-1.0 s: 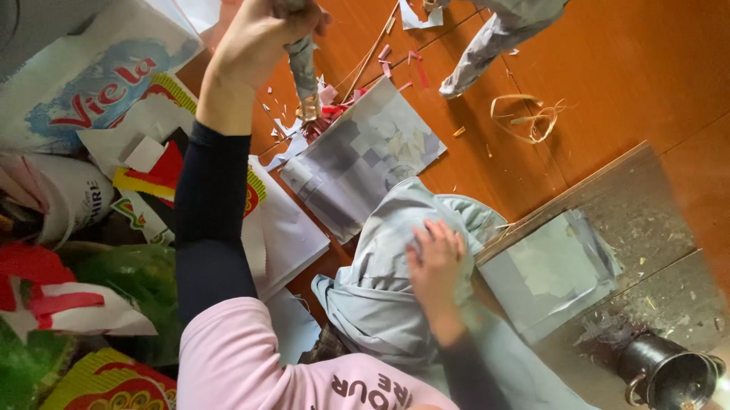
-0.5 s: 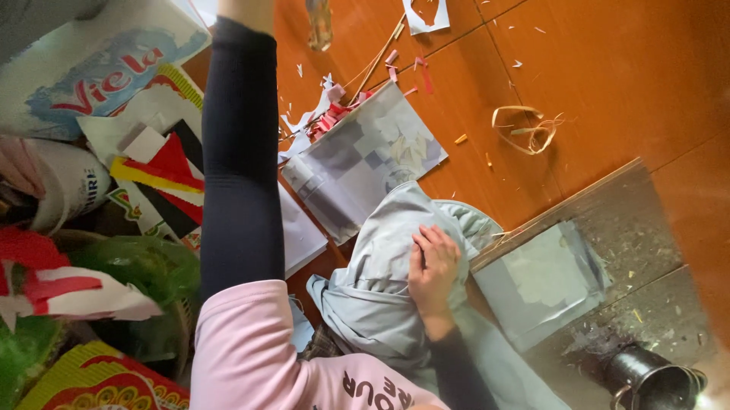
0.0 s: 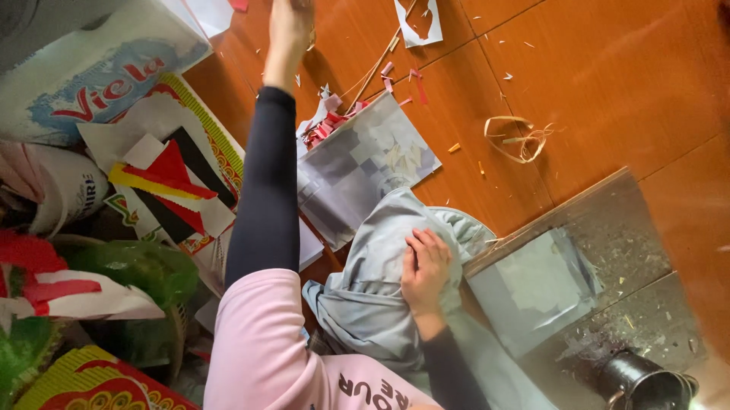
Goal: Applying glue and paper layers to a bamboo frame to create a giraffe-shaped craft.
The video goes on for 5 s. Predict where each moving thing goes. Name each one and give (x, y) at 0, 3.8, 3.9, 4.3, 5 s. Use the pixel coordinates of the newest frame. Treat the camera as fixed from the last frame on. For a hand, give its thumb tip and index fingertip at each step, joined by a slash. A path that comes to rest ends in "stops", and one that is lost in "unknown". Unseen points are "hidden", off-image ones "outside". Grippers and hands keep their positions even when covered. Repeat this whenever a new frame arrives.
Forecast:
paper-covered bamboo animal figure: (307, 28) hidden hidden outside outside
bare woven bamboo giraffe frame: hidden hidden outside outside (653, 308)
left hand: (306, 21)/outside outside outside (534, 333)/(539, 331) outside

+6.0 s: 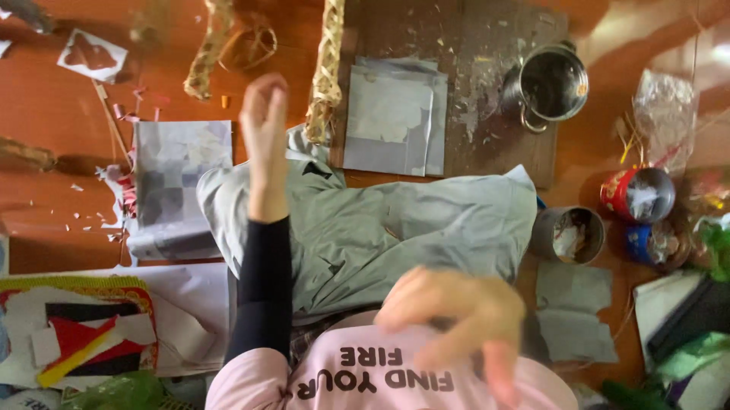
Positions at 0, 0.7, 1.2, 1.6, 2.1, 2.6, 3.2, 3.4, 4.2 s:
large notched grey paper sheet: (574, 288) (574, 288) (587, 257) (582, 257) (585, 259) (591, 271) (642, 240) (515, 139) (396, 103)
left hand: (283, 91)/(283, 78) (339, 144)/(339, 127) (335, 151)/(334, 133) (334, 151)/(332, 133) (333, 151)/(333, 134) (334, 153)/(333, 137) (360, 154)/(363, 138) (391, 153)/(397, 138) (381, 129)/(395, 121)
right hand: (528, 383)/(427, 354) (553, 202)/(550, 204) (541, 251)/(546, 248) (535, 249)/(535, 249) (571, 274)/(583, 272) (545, 267)/(553, 270) (590, 226)/(592, 230) (469, 160)/(474, 143) (460, 149)/(446, 128)

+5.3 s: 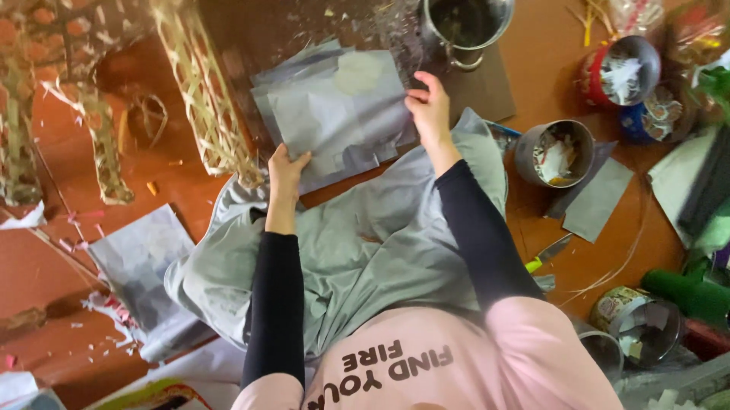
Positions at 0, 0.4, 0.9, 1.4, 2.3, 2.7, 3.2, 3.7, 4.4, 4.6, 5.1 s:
large notched grey paper sheet: (340, 114) (337, 129) (357, 148) (336, 145) (315, 137) (312, 133) (315, 133) (318, 132) (316, 133) (319, 134) (315, 129)
thin glue brush: hidden hidden hidden hidden (462, 51) (470, 20) (471, 29) (435, 49) (341, 98) (367, 172) (379, 133)
left hand: (310, 153)/(303, 142) (286, 148)/(289, 128) (292, 146)/(299, 141) (281, 139)/(277, 145) (294, 156)/(289, 145) (296, 154)/(287, 143) (299, 157)/(290, 144) (296, 158)/(288, 146) (293, 159)/(289, 154) stops
right hand: (406, 98)/(414, 72) (400, 110)/(391, 96) (402, 104)/(397, 94) (390, 108)/(392, 110) (462, 60)/(472, 51) (487, 54)/(488, 55) (485, 53)/(488, 43) (459, 93)/(446, 97) (371, 136)/(358, 122) (407, 189)/(391, 177) (413, 166)/(400, 146)

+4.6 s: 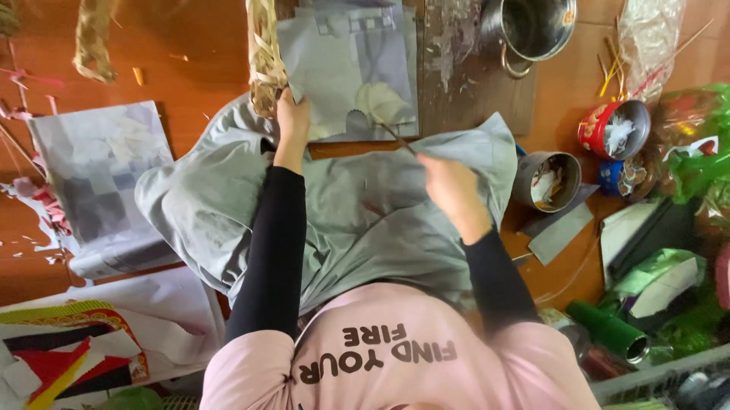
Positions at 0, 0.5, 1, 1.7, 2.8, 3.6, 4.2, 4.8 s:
large notched grey paper sheet: (344, 77) (341, 70) (336, 67) (320, 65) (341, 64) (336, 57) stops
thin glue brush: (396, 137) (421, 101) (482, 38) (507, 43) (410, 73) (324, 114) (323, 54) (407, 31)
left hand: (307, 96)/(303, 87) (303, 93)/(298, 89) (294, 91)/(292, 82) (285, 89)/(280, 83) (297, 96)/(293, 84) (292, 88)/(300, 89) (309, 111)/(301, 91) (310, 112)/(298, 91)
right hand: (432, 167)/(419, 150) (443, 146)/(436, 121) (473, 74)/(474, 64) (491, 73)/(497, 65) (431, 118)/(422, 107) (355, 154)/(341, 131) (347, 94)/(335, 73) (416, 71)/(414, 50)

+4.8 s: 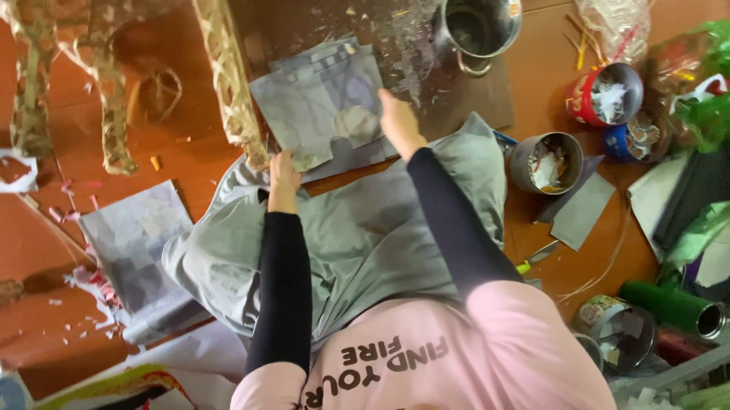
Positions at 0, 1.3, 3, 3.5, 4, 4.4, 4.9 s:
bare woven bamboo giraffe frame: (120, 51) (120, 51) hidden (237, 164) (242, 165) (229, 169) (227, 164)
large notched grey paper sheet: (319, 110) (307, 121) (459, 107) (338, 114) (318, 120) (302, 127) (317, 141)
thin glue brush: (367, 75) (505, 69) stops
left hand: (309, 166)/(295, 151) (294, 158)/(299, 148) unknown
right hand: (386, 104)/(379, 88) (361, 121)/(337, 129) (499, 134)/(482, 113) (328, 203)/(308, 147) (299, 219)/(268, 160) (300, 214)/(275, 166) (378, 95)/(389, 113)

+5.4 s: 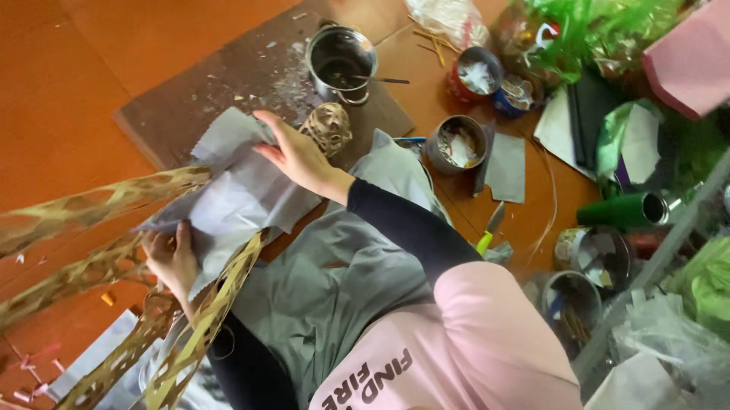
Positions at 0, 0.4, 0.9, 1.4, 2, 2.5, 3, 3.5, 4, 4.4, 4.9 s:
bare woven bamboo giraffe frame: (188, 245) (188, 248) (192, 249) (195, 240) (181, 244) (183, 239) (190, 235) (185, 233) (176, 214) (173, 224) (168, 232)
large notched grey paper sheet: (234, 194) (217, 199) (216, 201) (214, 214) (195, 206) (215, 213) (216, 214) (207, 211) (196, 180) (199, 183) (200, 188)
left hand: (182, 227)/(182, 231) (176, 237)/(174, 236) (170, 220)/(166, 225) (168, 186)/(164, 185) (218, 227)/(193, 205) (187, 203)/(190, 188) (182, 191)/(188, 190) (165, 193)/(166, 194) (248, 234)/(213, 196) (251, 207)/(216, 196) (270, 206)/(244, 199)
right hand: (257, 150)/(257, 117) (233, 241)/(206, 198) (237, 245)/(194, 198) (233, 240)/(193, 196) (223, 211)/(196, 186) (227, 221)/(190, 192) (232, 228)/(194, 187) (217, 221)/(185, 175) (179, 139)/(178, 87) (169, 137)/(175, 88) (173, 139)/(172, 100)

